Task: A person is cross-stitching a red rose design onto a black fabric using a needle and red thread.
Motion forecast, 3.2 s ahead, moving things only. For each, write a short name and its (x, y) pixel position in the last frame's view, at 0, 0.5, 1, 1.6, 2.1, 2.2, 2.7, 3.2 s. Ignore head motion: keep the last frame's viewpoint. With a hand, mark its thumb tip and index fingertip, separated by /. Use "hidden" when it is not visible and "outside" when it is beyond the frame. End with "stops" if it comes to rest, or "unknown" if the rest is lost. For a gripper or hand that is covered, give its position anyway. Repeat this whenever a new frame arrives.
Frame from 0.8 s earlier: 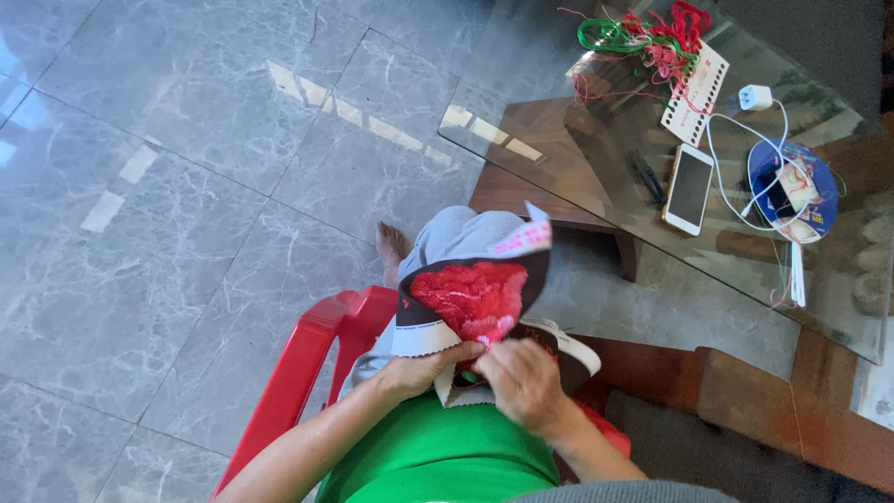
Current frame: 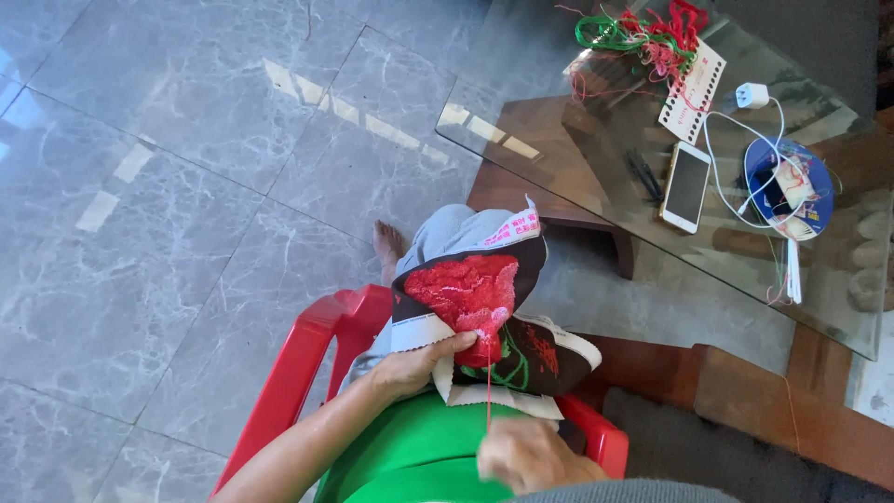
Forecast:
needle with red thread: (489, 408) (526, 427) (565, 447) (615, 375) (495, 356) stops
left hand: (475, 335)/(483, 323) (483, 338)/(481, 317) (485, 340)/(484, 301) (481, 344)/(473, 292) (484, 353)/(486, 307) (484, 352)/(487, 307) (484, 353)/(484, 305) (489, 356)/(483, 328)

